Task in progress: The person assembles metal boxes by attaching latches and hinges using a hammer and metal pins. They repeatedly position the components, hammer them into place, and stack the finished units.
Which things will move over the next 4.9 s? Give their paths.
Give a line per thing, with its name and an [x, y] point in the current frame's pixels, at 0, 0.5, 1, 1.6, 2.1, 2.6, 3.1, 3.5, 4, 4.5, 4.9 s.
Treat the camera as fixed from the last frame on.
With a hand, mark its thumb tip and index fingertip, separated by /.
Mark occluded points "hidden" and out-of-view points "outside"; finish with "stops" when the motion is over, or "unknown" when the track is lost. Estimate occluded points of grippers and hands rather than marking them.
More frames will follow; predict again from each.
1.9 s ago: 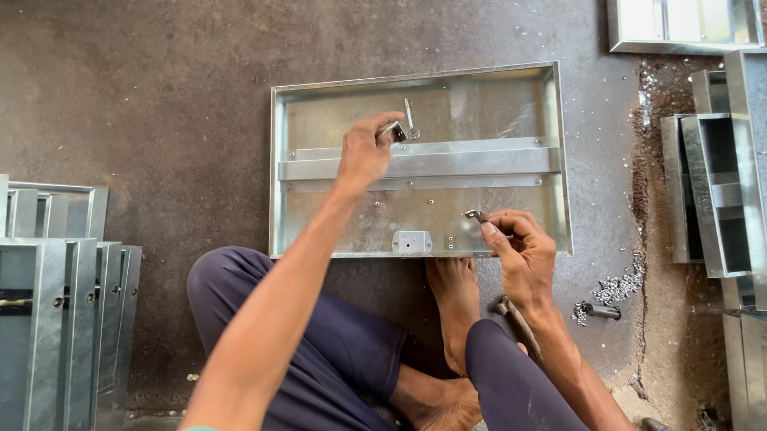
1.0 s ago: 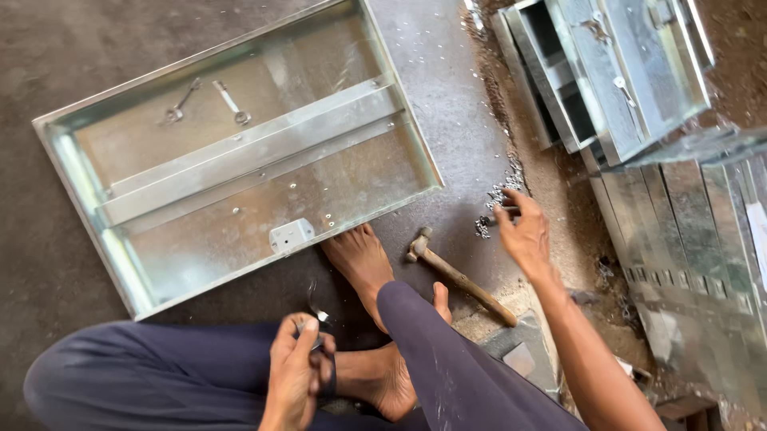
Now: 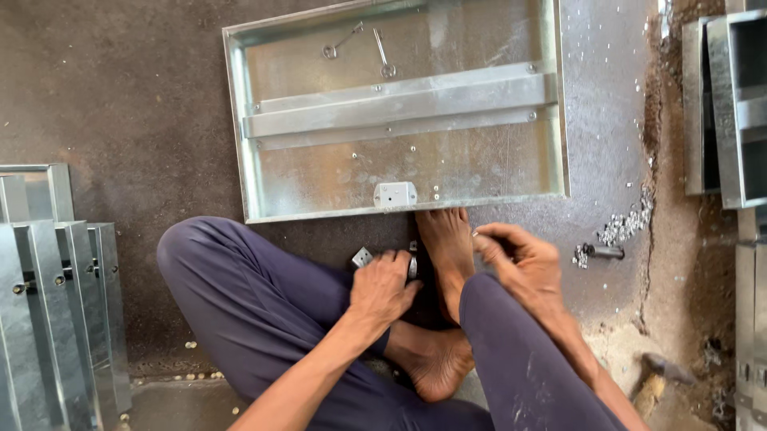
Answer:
galvanized metal door panel: [399, 108] [399, 108] [399, 108] [389, 81] outside outside [440, 99] [425, 110] [413, 83] [400, 109] [403, 101]
wooden-handled ball-peen hammer: [543, 293] [543, 293] [543, 293] [543, 293] [543, 293] [543, 293] [543, 293] [543, 293] [540, 278] [488, 207] [653, 269]
curved metal pull handle: [412, 263] [424, 259] [432, 262] [448, 164] outside [440, 7] hidden hidden hidden hidden hidden
left hand: [420, 283]/[405, 259] [427, 285]/[422, 267] [435, 289]/[428, 268] [385, 153]/[381, 123] outside outside [372, 222]/[453, 181] [372, 217]/[447, 193] [381, 189]/[450, 162] [391, 207]/[446, 184] [384, 210]/[444, 182]
right hand: [477, 242]/[477, 228] [437, 251]/[434, 239] [446, 249]/[445, 237] [483, 169]/[486, 159] outside [492, 3]/outside [483, 194]/[466, 170] [465, 203]/[444, 186] [539, 278]/[560, 278] [500, 256]/[496, 263] [534, 258]/[526, 270]

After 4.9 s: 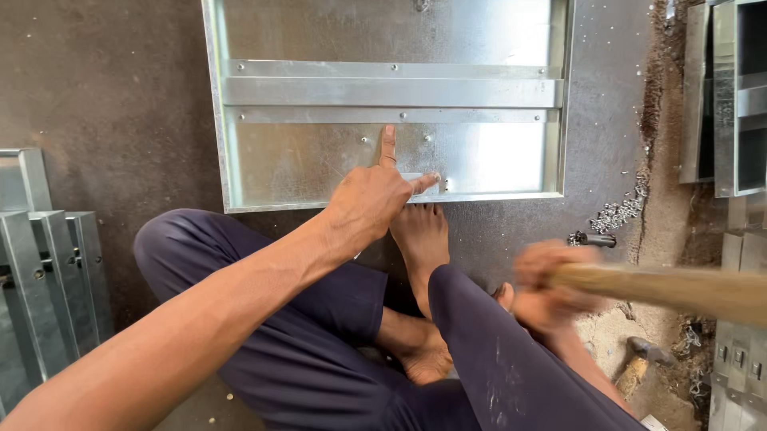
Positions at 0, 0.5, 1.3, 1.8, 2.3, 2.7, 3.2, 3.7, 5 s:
galvanized metal door panel: [391, 91] [390, 106] outside outside outside outside [487, 128] [491, 137] [484, 126]
wooden-handled ball-peen hammer: [653, 287] [519, 253] [641, 302] [641, 302] [641, 302] [641, 302] [641, 302] [549, 308] [508, 252]
curved metal pull handle: hidden hidden outside outside outside [433, 5] [614, 36] outside hidden
left hand: [371, 206]/[432, 178] [369, 209]/[432, 179] outside outside outside outside [439, 228]/[491, 197] [427, 227]/[473, 191] [415, 225]/[463, 193]
right hand: [523, 258]/[514, 269] [521, 295]/[512, 279] [574, 200]/[575, 199] [394, 33]/[412, 12] [388, 24]/[401, 11] [391, 37]/[406, 24] [503, 218]/[490, 200] [520, 289]/[553, 276] [510, 282]/[521, 291]

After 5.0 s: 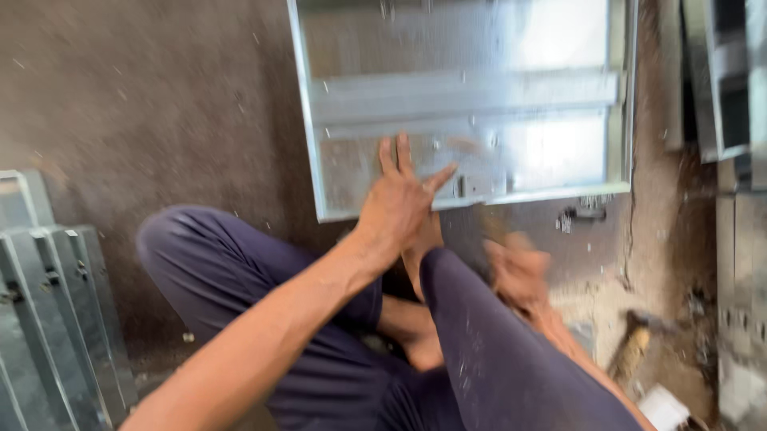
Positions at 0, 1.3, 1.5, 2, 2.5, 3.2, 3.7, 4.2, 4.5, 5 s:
galvanized metal door panel: [465, 96] [385, 41] stops
wooden-handled ball-peen hammer: [494, 225] [552, 276] stops
small square metal latch piece: [359, 226] [359, 226] [359, 226] [359, 226] [419, 219] [442, 196] [451, 188] [443, 187] [448, 193] [465, 165]
left hand: [400, 204]/[447, 168] [377, 230]/[380, 209] [384, 221]/[394, 186] [398, 239]/[382, 210] [403, 230]/[415, 216] [427, 202]/[430, 184] [439, 212]/[437, 190] [438, 212]/[430, 187] [440, 215]/[436, 194] [445, 173]/[451, 160]
right hand: [499, 254]/[510, 262] [629, 165]/[638, 161] [634, 160]/[650, 151] [606, 165]/[611, 163] [507, 217]/[512, 209] [462, 217]/[463, 207] [448, 214]/[452, 200] [445, 211]/[444, 199] [443, 212]/[442, 197] [481, 185]/[490, 171]

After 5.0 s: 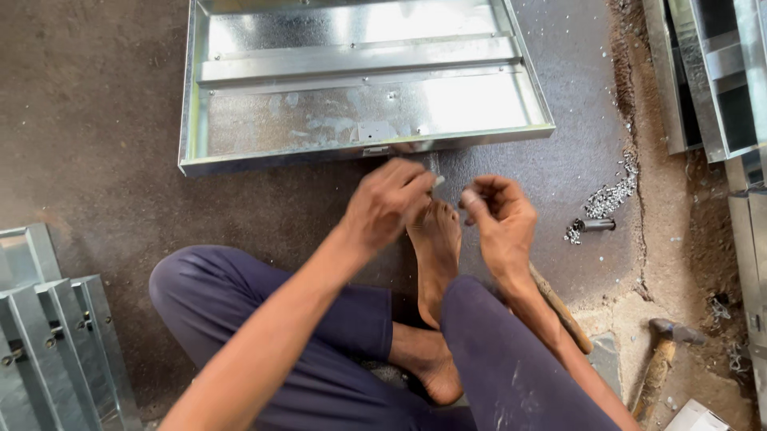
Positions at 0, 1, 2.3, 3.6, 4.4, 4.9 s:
galvanized metal door panel: [362, 69] [352, 85] [349, 94] [353, 99] outside outside
wooden-handled ball-peen hammer: [554, 299] [554, 299] [466, 213] [617, 287] [560, 290] [560, 290]
left hand: [426, 190]/[430, 177] [360, 197]/[368, 184] [364, 195]/[366, 181] [363, 199]/[360, 181] [702, 244]/[703, 241] [531, 238]/[524, 211]
right hand: [464, 200]/[473, 185] [518, 155]/[522, 133] [482, 253]/[487, 266] [478, 257]/[484, 249] [692, 319]/[729, 308] outside

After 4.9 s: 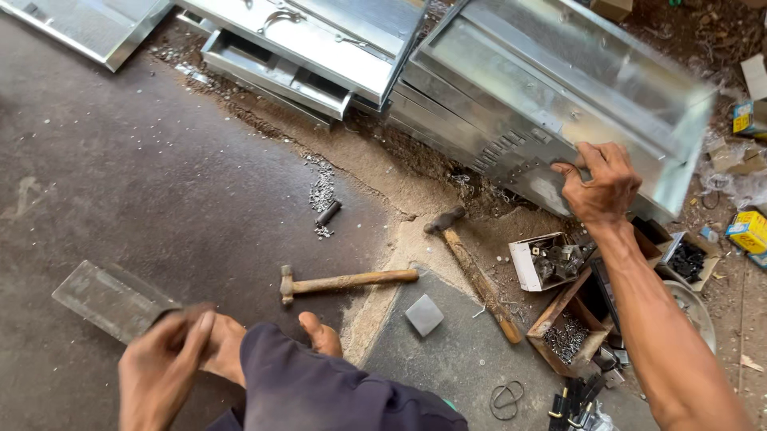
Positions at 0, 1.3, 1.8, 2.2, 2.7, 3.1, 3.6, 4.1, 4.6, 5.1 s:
galvanized metal door panel: [563, 96] [358, 82] [358, 82] [358, 82] [358, 82] [358, 82] hidden hidden hidden hidden
galvanized metal door panel: [318, 30] [318, 30] [154, 69] outside outside outside outside outside outside outside
curved metal pull handle: [280, 17] [280, 17] [105, 29] outside outside outside outside outside [105, 420] outside
small square metal latch piece: hidden hidden [75, 9] outside outside outside outside outside outside outside
left hand: [213, 315]/[206, 299] [172, 377]/[178, 385] [248, 262]/[198, 203] outside outside outside/[88, 426] [191, 430]/[164, 430] outside/[127, 429] outside outside
right hand: [563, 152]/[576, 143] [389, 135]/[393, 108] [144, 132]/[174, 131] [47, 233]/[1, 193] outside [158, 238]/[155, 233] [313, 190]/[323, 186] [136, 411]/[120, 406] [174, 358]/[172, 345] outside

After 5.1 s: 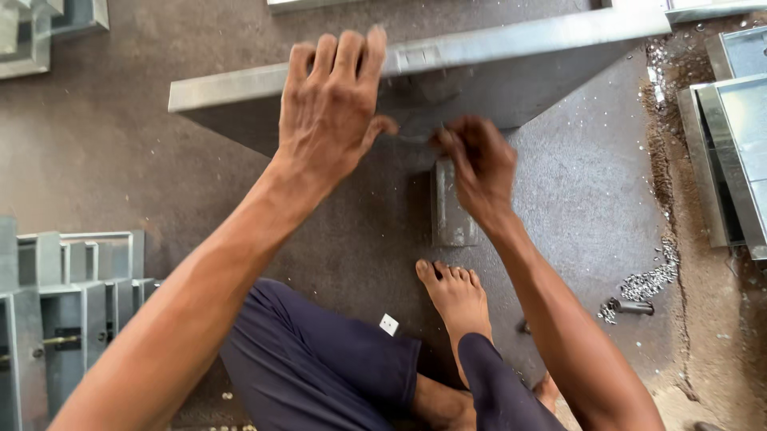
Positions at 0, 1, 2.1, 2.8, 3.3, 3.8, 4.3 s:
galvanized metal door panel: [413, 84] [435, 146] [406, 194] [403, 188] [401, 185] [401, 186] [410, 185]
wooden-handled ball-peen hammer: hidden hidden [571, 373] [534, 300] [495, 275] [485, 261] [485, 249]
left hand: [393, 125]/[377, 36] [388, 164]/[401, 152] [398, 283]/[454, 258] [399, 282]/[456, 251] [402, 278]/[454, 253] [407, 273]/[453, 254] [398, 279]/[453, 256]
right hand: [444, 136]/[450, 133] [458, 166]/[462, 157] [540, 324]/[554, 312] [542, 353]/[546, 337] [503, 322]/[510, 304] [497, 305]/[504, 322] [508, 302]/[517, 316]

